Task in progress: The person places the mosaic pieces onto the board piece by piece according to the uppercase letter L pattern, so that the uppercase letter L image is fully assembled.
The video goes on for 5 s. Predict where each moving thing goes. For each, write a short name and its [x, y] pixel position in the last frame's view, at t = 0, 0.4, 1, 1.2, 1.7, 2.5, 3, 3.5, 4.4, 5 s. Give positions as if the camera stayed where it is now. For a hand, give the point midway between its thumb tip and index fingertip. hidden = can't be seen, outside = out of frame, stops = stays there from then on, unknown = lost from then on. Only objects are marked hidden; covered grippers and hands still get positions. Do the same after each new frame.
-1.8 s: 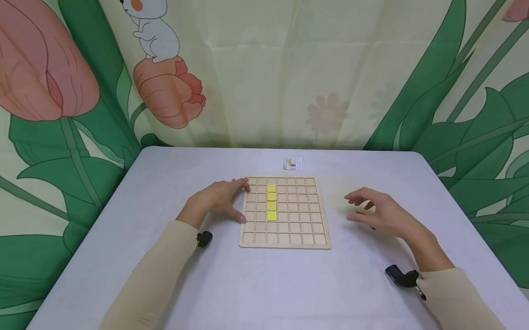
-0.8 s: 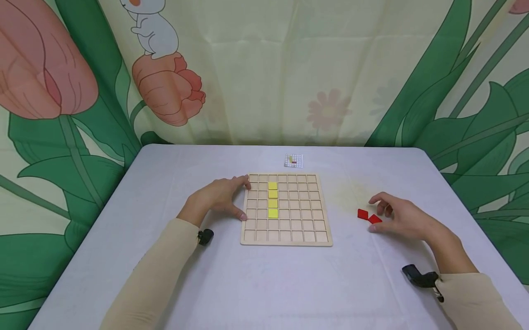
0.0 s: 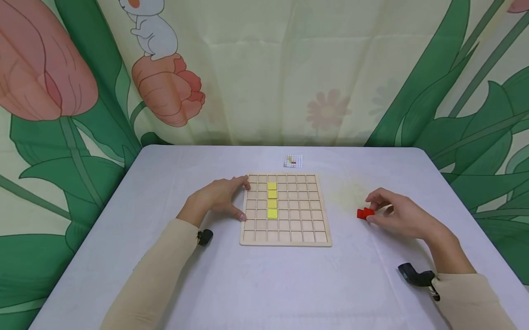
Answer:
red square tile: [369, 212] [355, 205] [335, 196] [326, 196] [309, 195] [289, 202] [284, 211] stops
right hand: [372, 212] [357, 206] [338, 198] [330, 197] [312, 196] [290, 201] [283, 211] [285, 211] [309, 209] [330, 208]

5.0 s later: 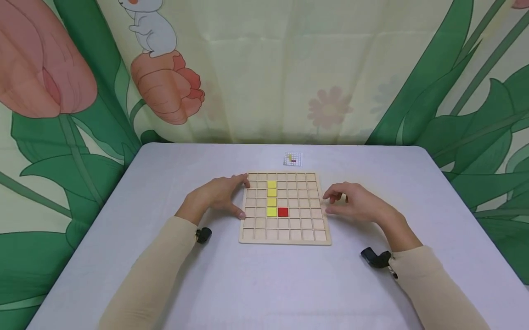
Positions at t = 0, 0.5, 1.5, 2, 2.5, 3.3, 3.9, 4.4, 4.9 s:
red square tile: hidden hidden [362, 213] [362, 212] [349, 201] [321, 202] [304, 208] [294, 210] [293, 212]
right hand: [329, 206] [344, 210] [363, 217] [362, 215] [350, 204] [323, 207] [304, 211] [293, 213] [294, 213]

